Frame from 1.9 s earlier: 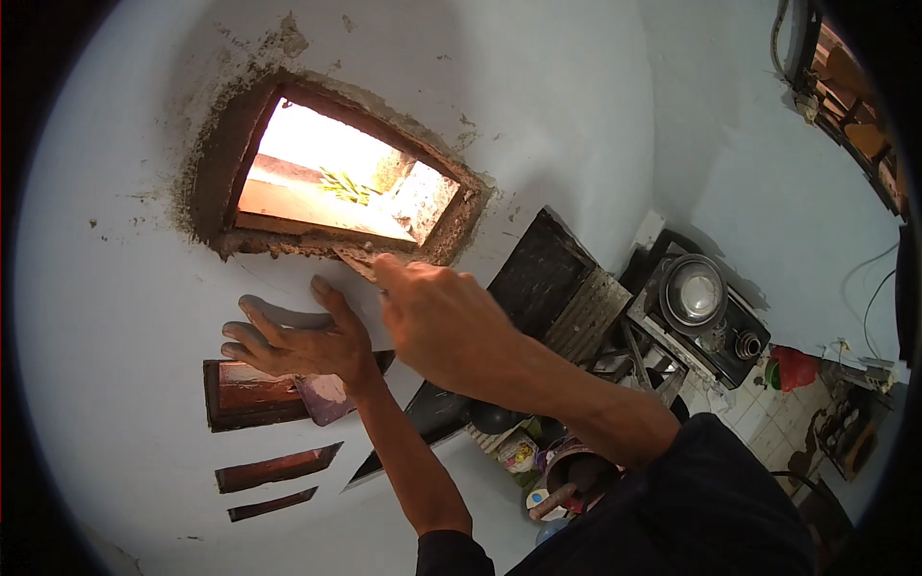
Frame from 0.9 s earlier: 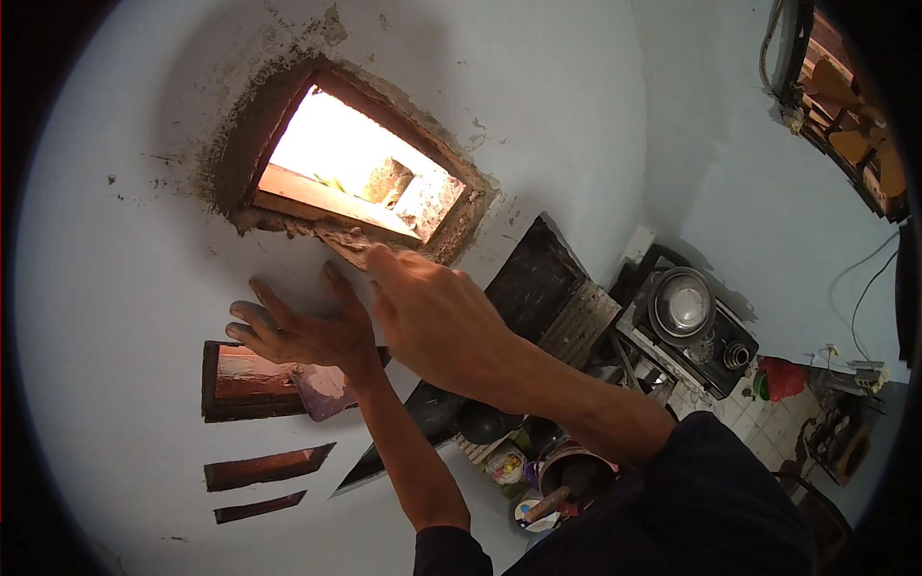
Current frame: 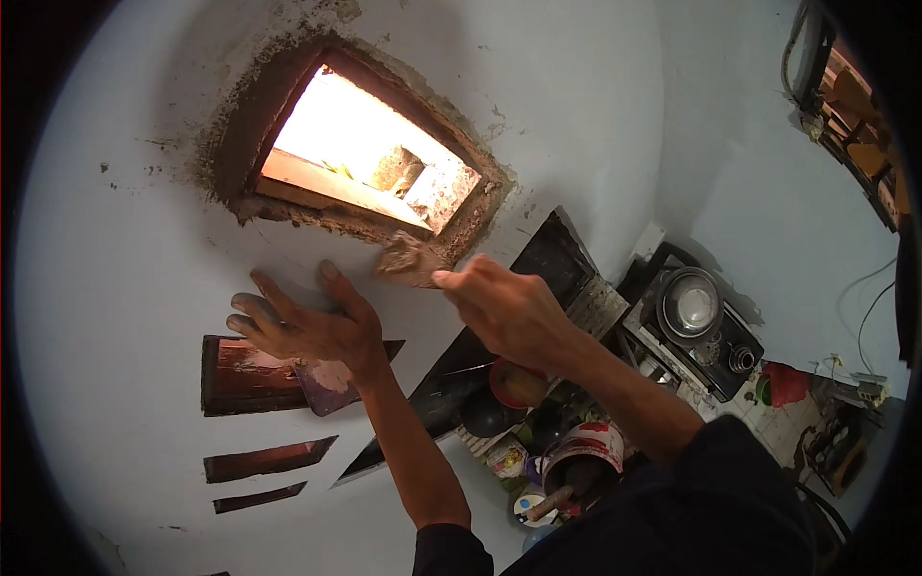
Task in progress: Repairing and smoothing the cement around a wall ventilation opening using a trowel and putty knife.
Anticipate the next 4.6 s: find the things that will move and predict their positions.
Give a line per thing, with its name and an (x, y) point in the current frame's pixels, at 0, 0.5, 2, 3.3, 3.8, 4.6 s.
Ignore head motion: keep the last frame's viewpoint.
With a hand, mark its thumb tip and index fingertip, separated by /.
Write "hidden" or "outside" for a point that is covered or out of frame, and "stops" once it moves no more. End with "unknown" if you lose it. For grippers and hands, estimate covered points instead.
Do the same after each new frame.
flat metal putty knife: (418, 265) (398, 239) (457, 258) (380, 227) (378, 243) (381, 226)
left hand: (328, 262)/(256, 273) (336, 253)/(255, 270) (330, 258)/(251, 275) (311, 275)/(253, 274) stops
right hand: (455, 305)/(438, 283) (426, 262)/(429, 251) (490, 289)/(478, 262) (416, 243)/(424, 238) (409, 276)/(421, 270) (405, 248)/(414, 244)

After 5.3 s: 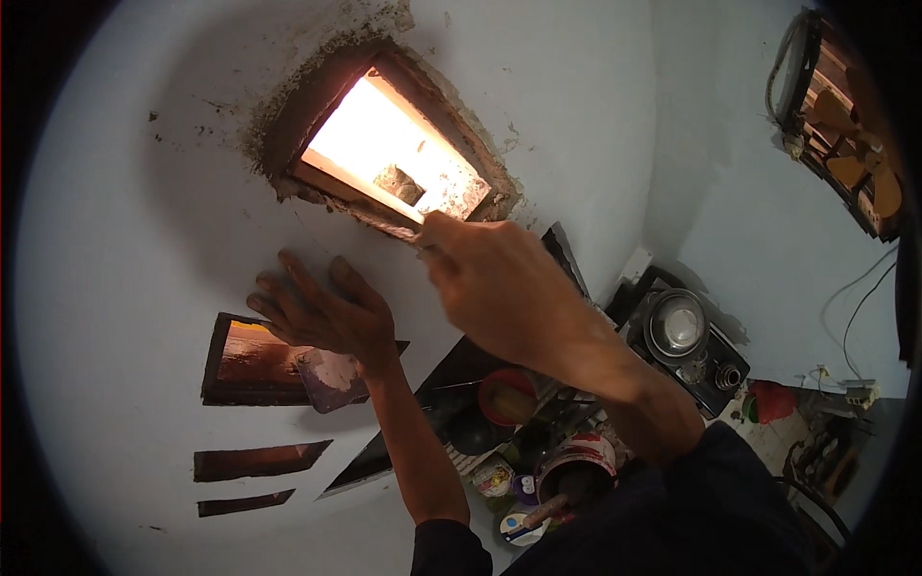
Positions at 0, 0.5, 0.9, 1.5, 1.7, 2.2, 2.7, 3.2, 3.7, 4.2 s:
flat metal putty knife: (408, 238) (426, 240) (477, 277) (424, 240) (468, 294) (567, 409) (573, 429) (565, 464) (568, 472) hidden
trowel with wooden handle: (559, 503) (559, 503) (559, 503) (559, 503) (559, 503) (559, 503) (559, 503) (559, 503) (475, 557) (522, 555)
right hand: (429, 253)/(432, 243) (446, 258)/(454, 254) (500, 308)/(502, 293) (448, 284)/(446, 265) (496, 336)/(494, 316) (579, 412)/(575, 399) (593, 426)/(587, 417) (579, 457)/(571, 450) (587, 461)/(579, 456) (597, 481)/(600, 477)

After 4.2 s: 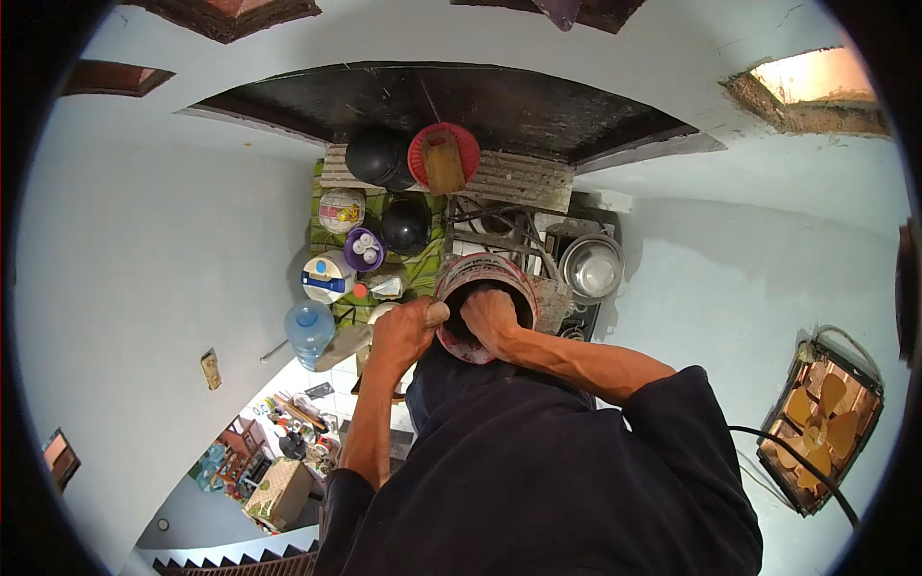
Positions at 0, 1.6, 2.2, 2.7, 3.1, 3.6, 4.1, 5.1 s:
flat metal putty knife: hidden (480, 331) (560, 250) (642, 208) (868, 135) hidden hidden hidden
trowel with wooden handle: (360, 338) (366, 342) (385, 367) (471, 322) (478, 314) (498, 316) stops
left hand: (440, 320)/(432, 310) (450, 314)/(433, 308) (374, 369)/(364, 369) (458, 325)/(453, 315) (455, 301)/(445, 280) (441, 294)/(431, 262) (431, 206)/(409, 147) unknown
right hand: (478, 319)/(483, 318) (498, 319)/(500, 315) (584, 253)/(585, 244) (667, 251)/(651, 234) (861, 174)/(864, 158) unknown

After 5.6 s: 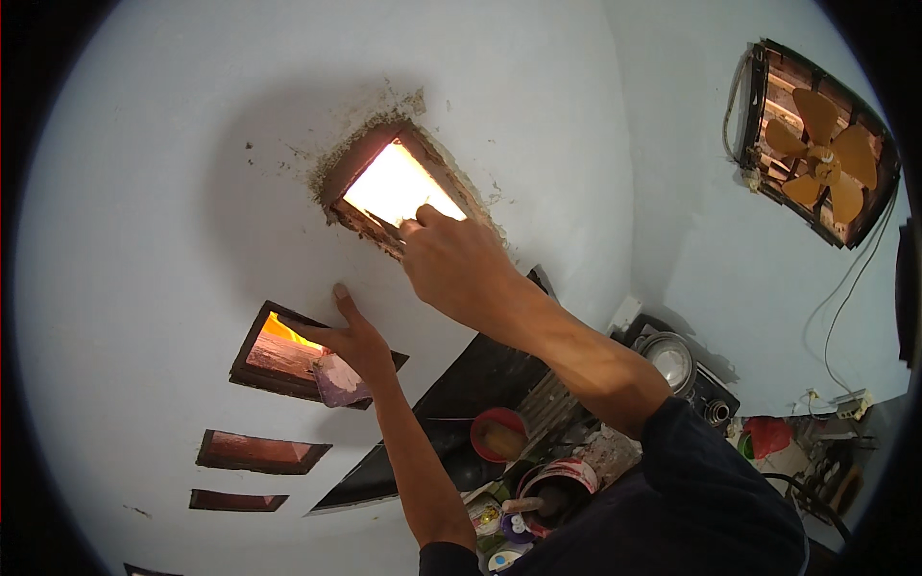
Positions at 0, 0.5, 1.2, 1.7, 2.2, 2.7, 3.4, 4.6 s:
flat metal putty knife: (389, 230) (384, 254) (376, 245) (368, 232) (366, 232) (368, 234) (393, 253) (411, 261)
right hand: (422, 260)/(424, 252) (409, 289)/(411, 277) (401, 288)/(404, 274) (394, 270)/(396, 261) (392, 263)/(395, 255) (394, 266)/(399, 257) (417, 292)/(417, 280) (430, 301)/(430, 284)

